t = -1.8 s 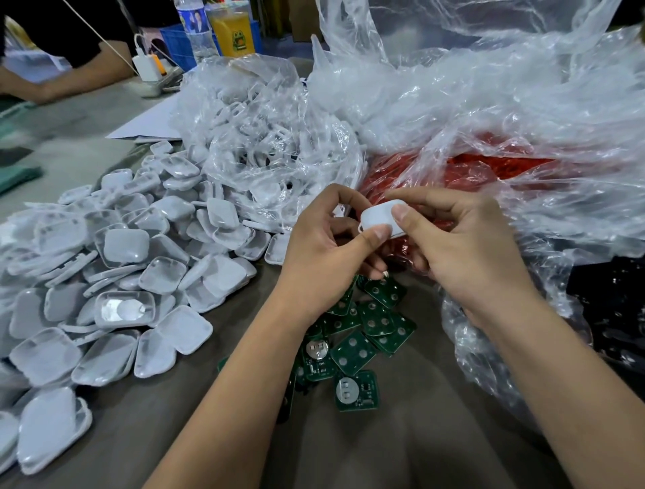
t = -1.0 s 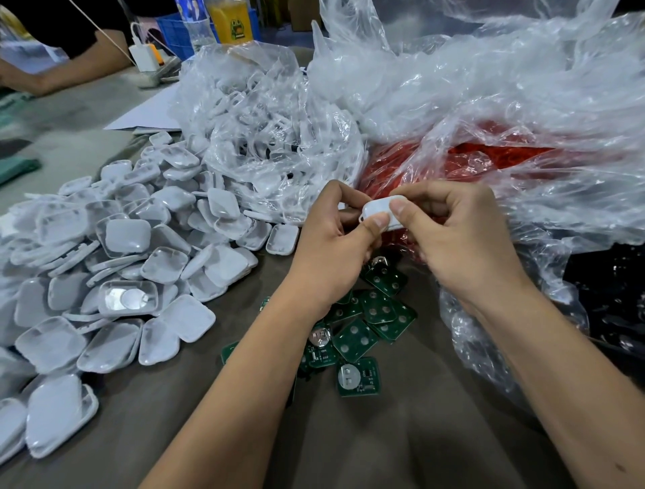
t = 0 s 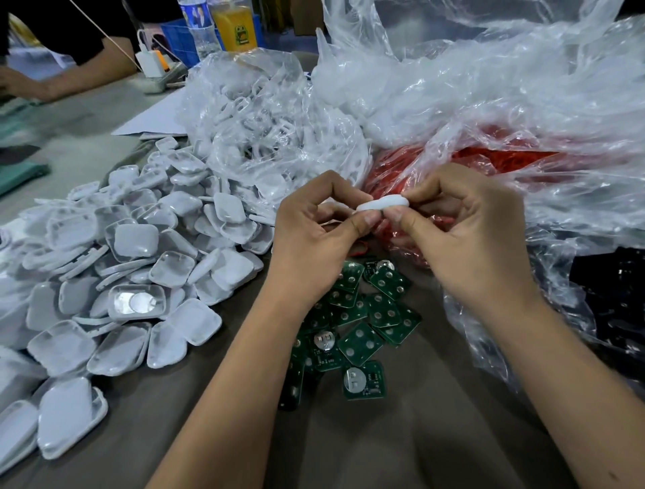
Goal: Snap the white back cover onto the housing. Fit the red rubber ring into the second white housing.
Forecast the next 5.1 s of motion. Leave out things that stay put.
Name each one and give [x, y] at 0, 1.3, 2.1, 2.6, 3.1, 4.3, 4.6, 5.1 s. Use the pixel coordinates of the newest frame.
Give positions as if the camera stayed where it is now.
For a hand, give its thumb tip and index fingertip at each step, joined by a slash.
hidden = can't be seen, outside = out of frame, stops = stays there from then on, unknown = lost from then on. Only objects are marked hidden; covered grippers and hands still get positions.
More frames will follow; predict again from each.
white housing with back cover: [383, 204] [366, 223] [381, 206] [386, 208] [474, 26] hidden hidden hidden
left hand: [372, 215]/[364, 213] [352, 214]/[360, 220] [364, 200]/[370, 201] [367, 198]/[370, 205] [456, 25]/[443, 33] [314, 94]/[316, 96] [288, 169]/[286, 166] [252, 158]/[259, 148]
right hand: [388, 208]/[407, 208] [375, 228]/[366, 209] [403, 204]/[384, 209] [406, 185]/[379, 199] [479, 30]/[465, 25] [387, 151]/[384, 158] [302, 150]/[299, 151] [274, 175]/[264, 178]

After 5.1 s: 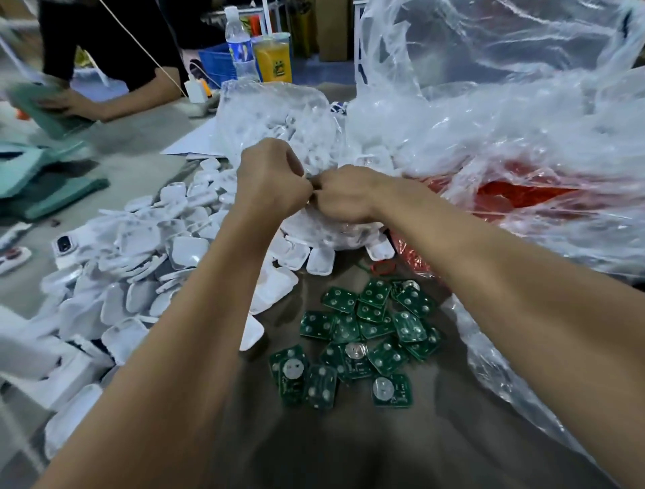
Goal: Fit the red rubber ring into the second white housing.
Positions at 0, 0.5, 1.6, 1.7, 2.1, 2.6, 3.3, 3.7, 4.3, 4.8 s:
white housing with holes: hidden [396, 110] [433, 195] [396, 194] [353, 227] [373, 230] [377, 240] [370, 235] [372, 232] [376, 252]
red rubber ring: [383, 267] [383, 267] [383, 267] [383, 267] hidden hidden [429, 222] [421, 225] [425, 231] [406, 219]
black oval lens: hidden hidden hidden [622, 245] hidden hidden hidden hidden [464, 245] hidden
left hand: [293, 183]/[299, 174] [377, 121]/[376, 108] [450, 196]/[451, 182] [412, 206]/[416, 187] [369, 236]/[367, 214] [384, 238]/[389, 215] [385, 237]/[403, 224] [401, 228]/[408, 227] [407, 232]/[408, 229] [397, 226]/[401, 232]
right hand: [311, 199]/[301, 200] [390, 92]/[377, 98] [588, 291]/[622, 288] [564, 241]/[613, 250] [379, 268]/[375, 260] [410, 225]/[418, 225] [419, 228]/[422, 230] [410, 230]/[422, 233] [404, 237]/[417, 237] [417, 223]/[411, 204]

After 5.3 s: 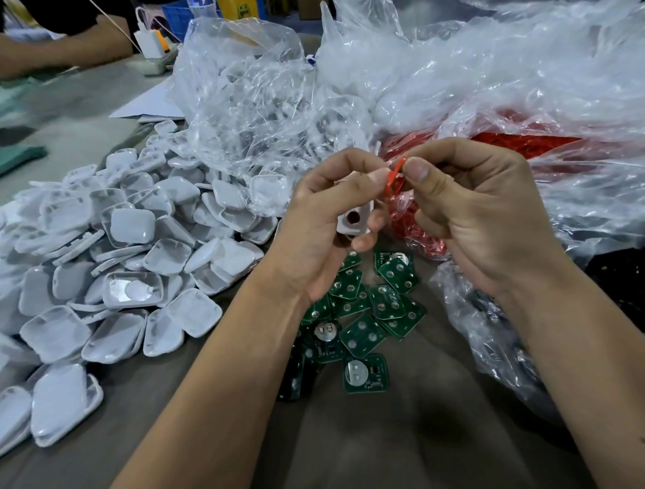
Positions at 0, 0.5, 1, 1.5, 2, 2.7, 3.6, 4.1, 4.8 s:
white housing with holes: [354, 216] [338, 193] [345, 190] [365, 189] [382, 202] [388, 200] [389, 203] [388, 200] [395, 213]
red rubber ring: [395, 173] [396, 168] [395, 168] [412, 167] [380, 199] [388, 200] [387, 201] [390, 194] [386, 200]
left hand: [384, 182]/[381, 187] [384, 177]/[378, 185] [387, 182]/[377, 189] [356, 181]/[366, 180] [360, 197]/[372, 201] [369, 204]/[379, 205] [369, 197]/[378, 207] [388, 200]/[385, 204] [390, 214]/[399, 195]
right hand: [406, 167]/[401, 165] [410, 160]/[411, 164] [408, 166]/[407, 173] [422, 160]/[422, 165] [390, 187]/[393, 194] [392, 186]/[403, 196] [393, 191]/[398, 191] [397, 188]/[403, 191] [398, 188]/[405, 189]

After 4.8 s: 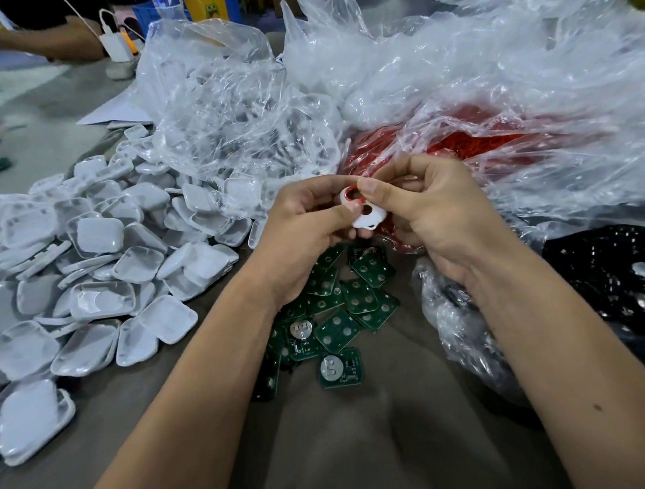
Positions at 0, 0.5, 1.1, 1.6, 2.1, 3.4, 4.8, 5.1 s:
white housing with holes: [365, 209] [350, 223] [352, 228] [351, 227] [353, 227] [348, 176] [355, 166] [360, 170]
red rubber ring: [355, 197] [344, 208] [348, 214] [348, 214] [349, 210] [347, 183] [366, 166] [371, 169]
left hand: [359, 210]/[368, 191] [342, 219]/[354, 207] [343, 225]/[357, 211] [335, 226]/[356, 211] [344, 217]/[357, 209] [342, 194]/[346, 161] [348, 180]/[358, 166] [357, 188]/[366, 168]
right hand: [365, 184]/[374, 185] [348, 213]/[348, 211] [354, 216]/[352, 214] [356, 217]/[354, 219] [352, 216]/[352, 214] [364, 181]/[360, 173] [370, 166]/[379, 168] [376, 159]/[379, 158]

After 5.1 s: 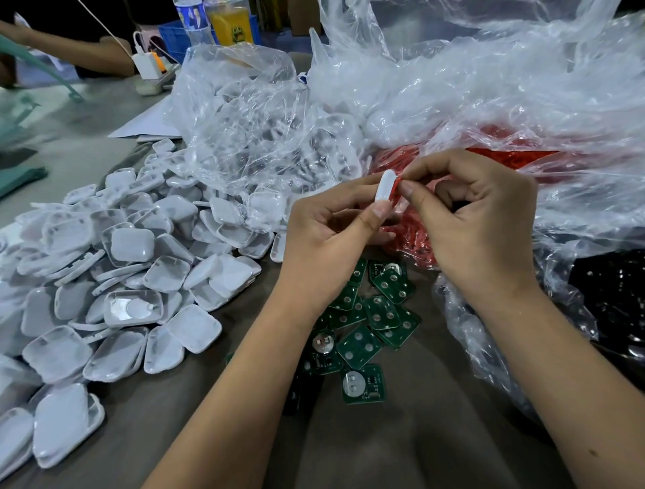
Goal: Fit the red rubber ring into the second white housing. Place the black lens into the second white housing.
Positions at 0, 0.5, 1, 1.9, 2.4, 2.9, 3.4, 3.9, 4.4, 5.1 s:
white housing with holes: [385, 189] [385, 193] [375, 206] [384, 223] [383, 209] [344, 205] [337, 207] [347, 216] [355, 219] [372, 216]
red rubber ring: [396, 188] [395, 192] [379, 207] [382, 212] [377, 206] [358, 204] [340, 203] [357, 212] [362, 217] hidden
black oval lens: [460, 206] [454, 207] [448, 212] hidden hidden hidden [389, 209] [392, 202] [387, 198] [378, 213]
left hand: [382, 205]/[390, 187] [381, 209]/[386, 198] [363, 216]/[372, 195] [365, 206]/[383, 218] [388, 212]/[383, 194] [342, 203]/[360, 194] [335, 210]/[345, 185] [350, 220]/[359, 194] [338, 212]/[361, 199] [359, 219]/[377, 198]
right hand: [401, 178]/[404, 178] [403, 188]/[403, 184] [386, 207]/[398, 201] [388, 209]/[393, 218] [379, 207]/[390, 218] [411, 244]/[376, 211] [387, 222]/[387, 195] [385, 216]/[383, 202] [400, 195]/[390, 201] [382, 208]/[386, 200]

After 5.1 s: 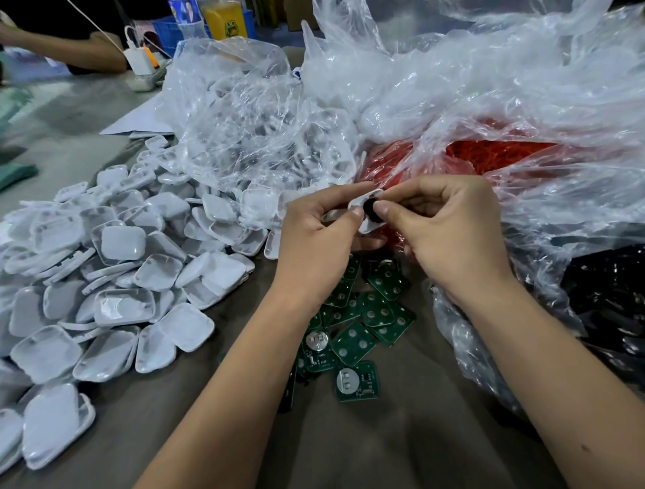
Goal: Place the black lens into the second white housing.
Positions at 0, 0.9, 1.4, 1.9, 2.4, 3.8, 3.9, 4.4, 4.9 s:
white housing with holes: [367, 212] [369, 206] [358, 216] [338, 190] [364, 187] [365, 197] [357, 195] [317, 172] [305, 164]
black oval lens: [372, 209] [377, 201] [367, 211] [349, 207] [370, 194] hidden hidden hidden [309, 168]
green circuit board: [350, 268] [350, 268] [350, 268] [350, 268] [350, 268] [350, 268] [350, 268] [350, 268] [371, 218]
left hand: [353, 215]/[372, 194] [351, 211]/[378, 188] [358, 210]/[364, 207] [319, 180]/[340, 205] [359, 197]/[355, 188] [358, 191]/[371, 191] [356, 194]/[368, 190] [307, 169]/[323, 164] [294, 166]/[318, 150]
right hand: [376, 204]/[381, 195] [381, 197]/[398, 193] [369, 209]/[378, 201] [361, 212]/[359, 202] [391, 194]/[376, 178] [365, 215]/[379, 188] [364, 216]/[376, 185] [365, 225]/[359, 217] [361, 226]/[370, 211]

